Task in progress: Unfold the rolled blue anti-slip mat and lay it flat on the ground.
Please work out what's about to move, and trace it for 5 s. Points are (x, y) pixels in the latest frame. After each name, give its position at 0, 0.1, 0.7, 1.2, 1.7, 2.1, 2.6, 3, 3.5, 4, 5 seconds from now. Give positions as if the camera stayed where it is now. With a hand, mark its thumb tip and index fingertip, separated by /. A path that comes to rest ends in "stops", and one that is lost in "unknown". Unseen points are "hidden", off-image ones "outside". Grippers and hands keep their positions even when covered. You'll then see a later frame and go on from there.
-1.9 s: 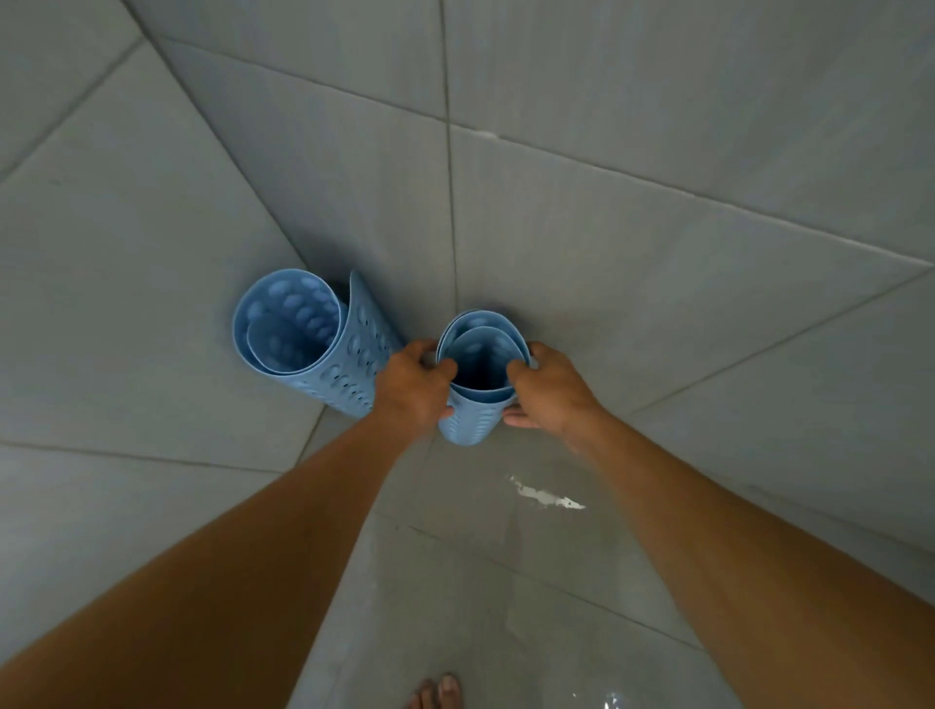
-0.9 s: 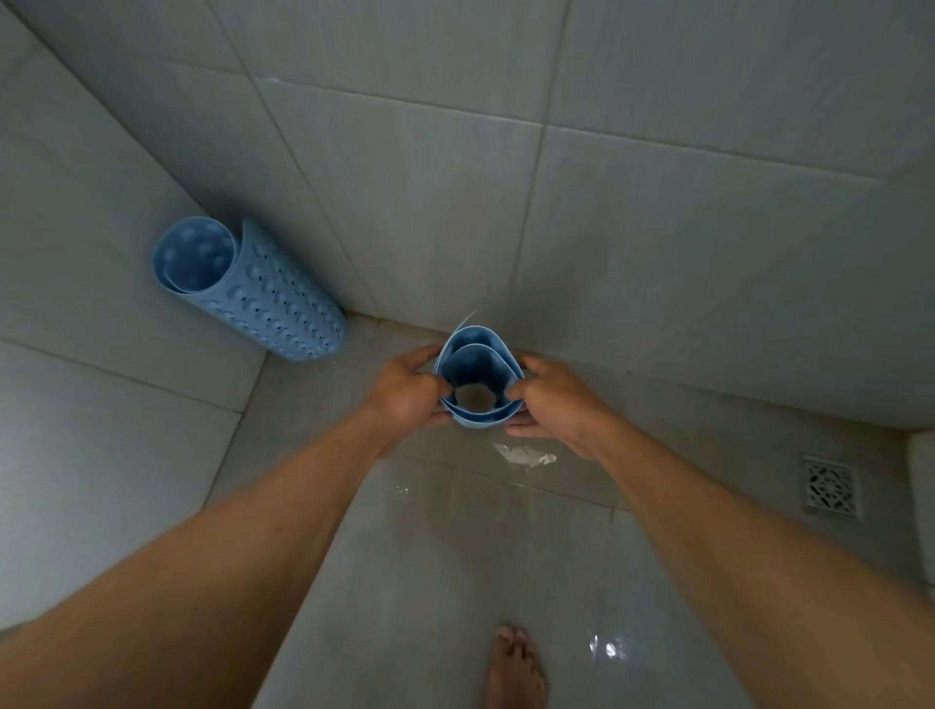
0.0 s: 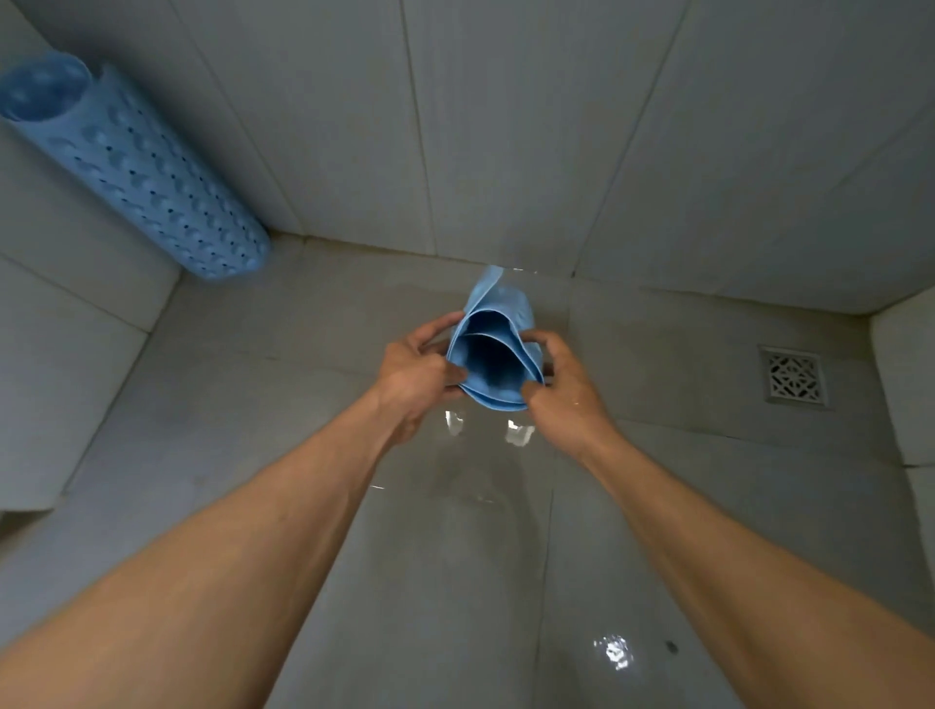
blue anti-slip mat: (495, 339) (493, 341) (477, 398) (462, 399) (459, 404) (451, 412) (455, 412) (460, 421) (460, 424) (464, 426) (479, 428)
left hand: (462, 383)/(466, 322) (458, 393)/(463, 334) (435, 365)/(464, 401) (413, 444)/(382, 408) (422, 446)/(419, 413) (405, 459)/(397, 426) (424, 438)/(413, 403) (416, 440)/(402, 405) (416, 442)/(398, 409) (415, 442)/(396, 410) (481, 449)/(465, 413)
right hand: (530, 394)/(515, 337) (523, 400)/(508, 345) (493, 474)/(487, 433) (452, 450)/(482, 423) (464, 439)/(483, 412) (466, 444)/(477, 403) (452, 447)/(488, 415) (477, 445)/(510, 414) (503, 444)/(527, 410) (503, 451)/(547, 414) (556, 458)/(581, 425)

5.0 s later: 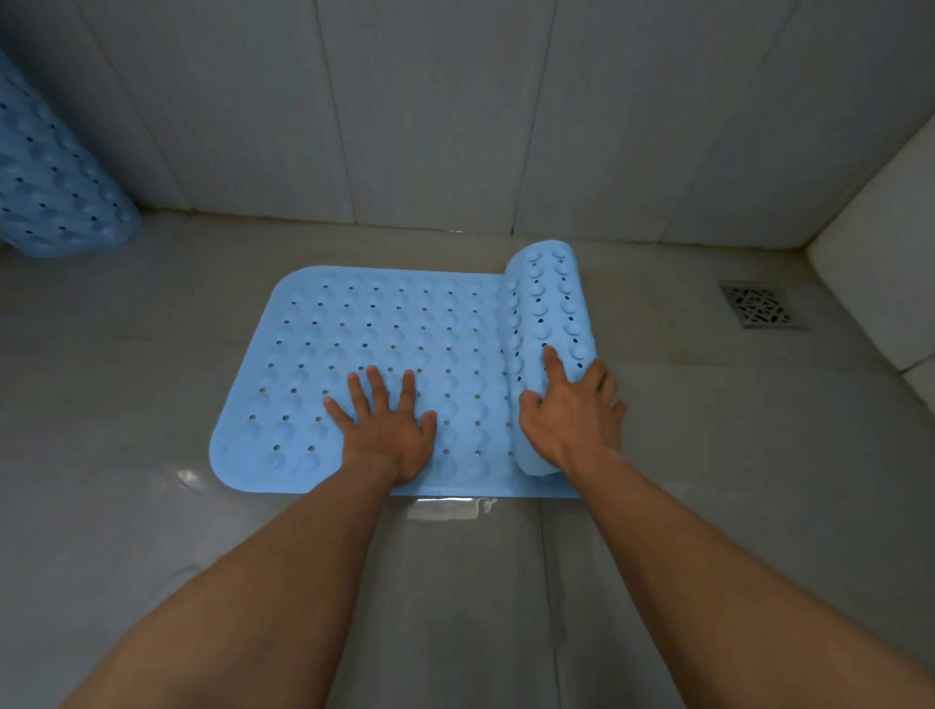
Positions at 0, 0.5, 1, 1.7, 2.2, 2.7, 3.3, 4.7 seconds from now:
blue anti-slip mat: (424, 373) (444, 373) (459, 376) (488, 378) stops
left hand: (430, 407)/(403, 367) (479, 410)/(460, 374) (555, 424)/(533, 382) (601, 424)/(567, 377) (599, 430)/(567, 381) (594, 423)/(564, 377) (384, 324)/(365, 297) (365, 315)/(351, 284)
right hand: (531, 388)/(554, 346) (582, 424)/(605, 366) (611, 433)/(640, 372) (662, 428)/(680, 405) (657, 443)/(676, 409) (654, 439)/(669, 406) (465, 334)/(485, 305) (406, 315)/(418, 286)

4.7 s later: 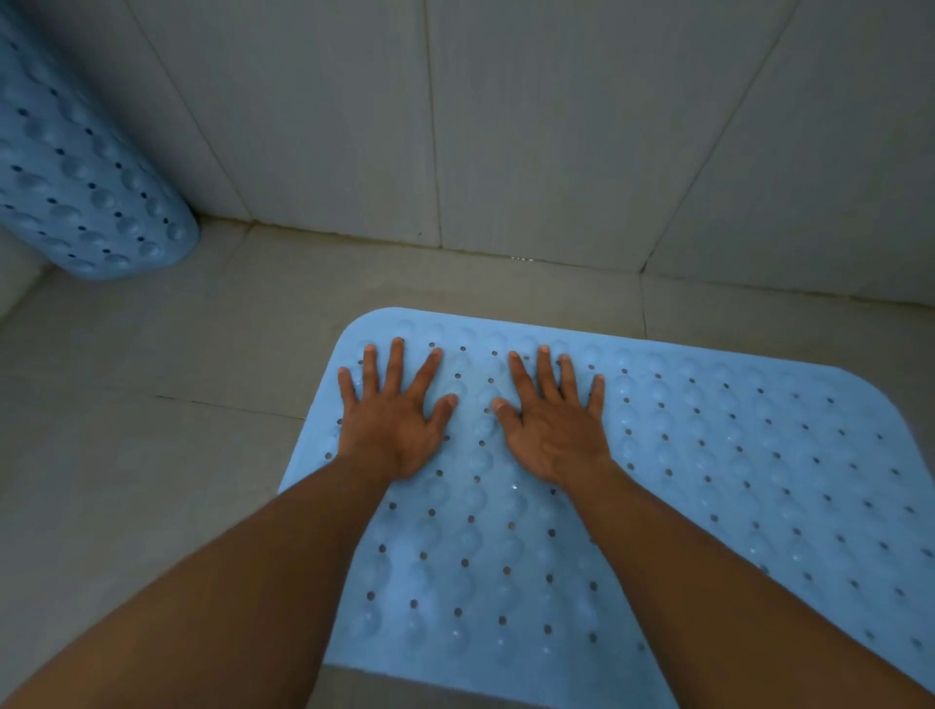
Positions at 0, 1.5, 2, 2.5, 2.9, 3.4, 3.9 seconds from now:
left hand: (448, 393)/(432, 345) (712, 438)/(687, 384) (678, 454)/(657, 399) (436, 515)/(419, 448) (435, 517)/(414, 451) (437, 506)/(419, 449) (696, 549)/(665, 476)
right hand: (501, 397)/(517, 350) (761, 439)/(780, 392) (739, 446)/(765, 400) (498, 521)/(533, 457) (499, 521)/(529, 461) (512, 523)/(542, 460) (776, 556)/(783, 490)

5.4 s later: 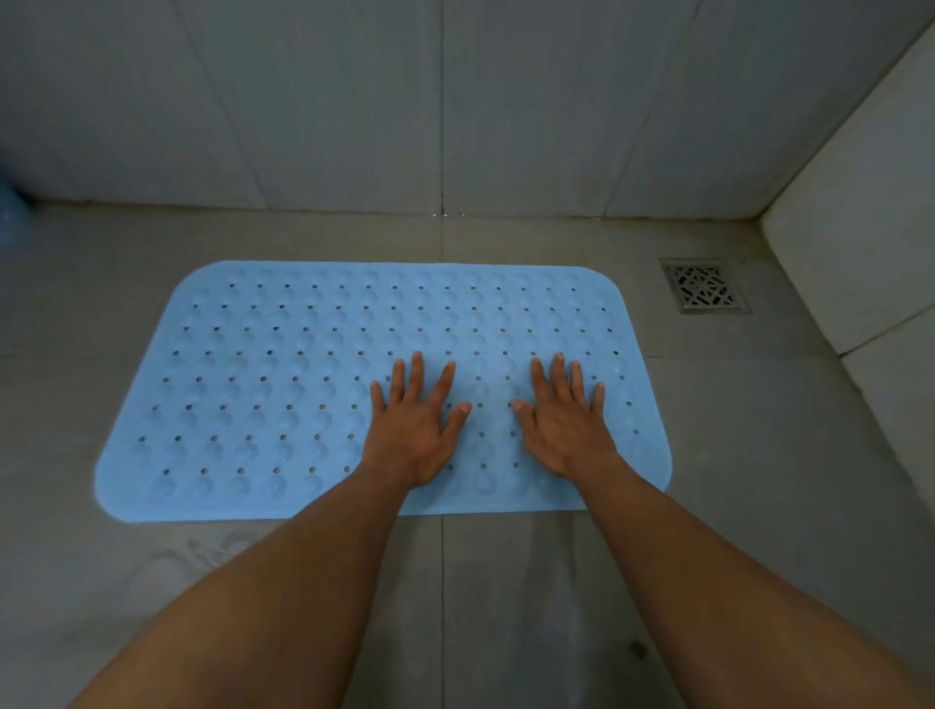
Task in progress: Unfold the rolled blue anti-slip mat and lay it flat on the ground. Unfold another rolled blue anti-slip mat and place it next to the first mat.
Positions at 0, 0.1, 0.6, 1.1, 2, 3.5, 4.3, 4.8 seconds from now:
blue anti-slip mat: (10, 212) (10, 212) (10, 212) (10, 212) outside hidden outside outside
left hand: (463, 403)/(446, 359) (426, 392)/(410, 349) (38, 221)/(26, 181) outside outside unknown
right hand: (521, 398)/(540, 358) (500, 384)/(517, 343) (192, 214)/(210, 156) outside outside unknown

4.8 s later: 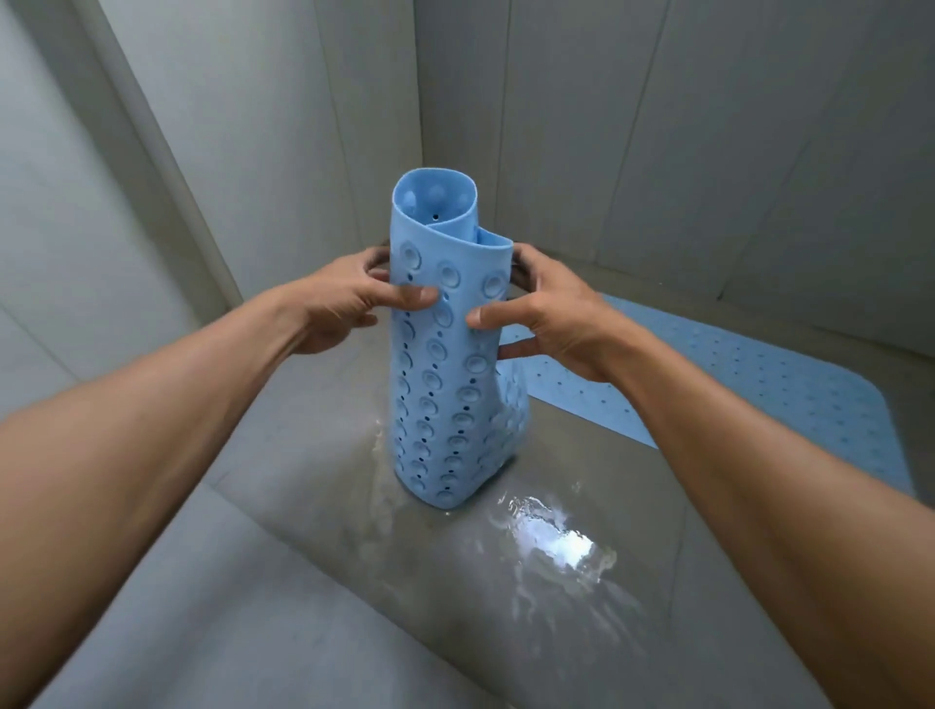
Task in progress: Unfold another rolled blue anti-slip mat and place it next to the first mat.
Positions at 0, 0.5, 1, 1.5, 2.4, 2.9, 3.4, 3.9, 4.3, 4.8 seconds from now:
blue anti-slip mat: (450, 348) (479, 400) (538, 459) (507, 516) (528, 555) (579, 595) (618, 591) (687, 649) (689, 654) (684, 639)
left hand: (445, 301)/(427, 258) (516, 314)/(501, 302) (633, 292)/(615, 349) (555, 425)/(570, 411) (526, 464)/(516, 454) (603, 520)/(574, 500) (647, 515)/(606, 497) (652, 549)/(669, 541) (687, 604)/(681, 582) (642, 618)/(618, 556)
right hand: (473, 327)/(475, 257) (497, 367)/(522, 317) (604, 402)/(589, 386) (589, 434)/(586, 458) (599, 516)/(614, 482) (635, 533)/(692, 538) (667, 525)/(709, 505) (688, 562)/(754, 532) (754, 645)/(746, 568) (695, 667)/(766, 601)

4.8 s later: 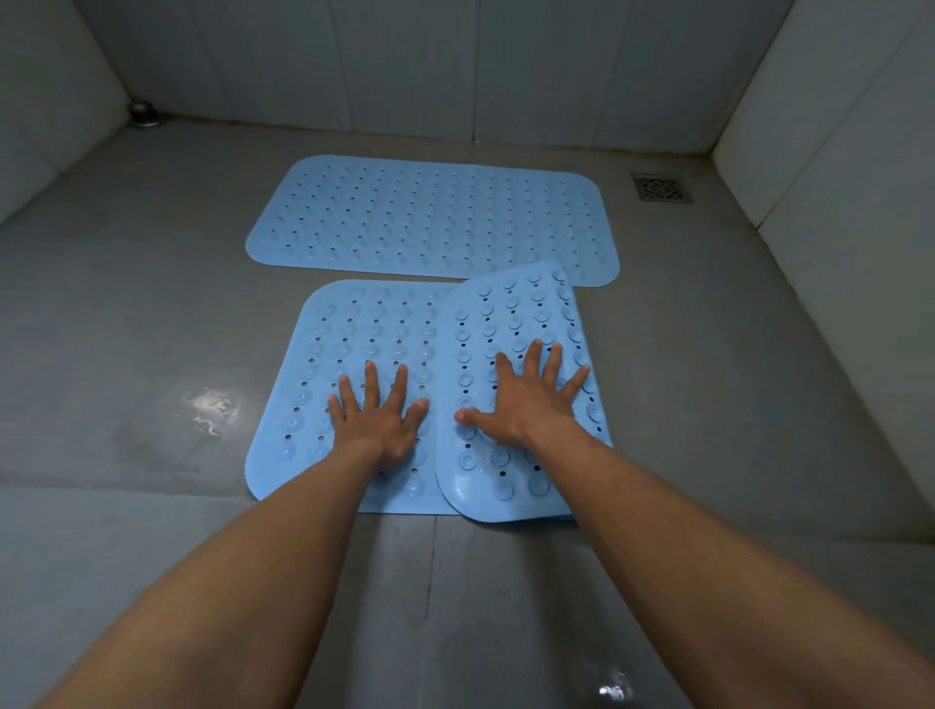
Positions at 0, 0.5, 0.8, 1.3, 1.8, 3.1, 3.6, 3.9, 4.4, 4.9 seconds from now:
blue anti-slip mat: (446, 395) (401, 389) (377, 387) (379, 386) (378, 384) (423, 390) (436, 390) stops
left hand: (422, 399)/(399, 365) (370, 391)/(351, 356) (336, 389)/(317, 355) (384, 398)/(355, 362) (442, 403)/(415, 369) (573, 427)/(551, 382) (461, 394)/(430, 362) (399, 388)/(349, 355) (385, 385)/(336, 353) (372, 382)/(326, 348)
right hand: (459, 411)/(506, 348) (451, 407)/(477, 342) (449, 404)/(466, 342) (427, 410)/(466, 365) (485, 426)/(513, 355) (598, 419)/(621, 387) (557, 432)/(587, 387) (551, 432)/(580, 386) (534, 431)/(565, 386) (529, 417)/(553, 376)

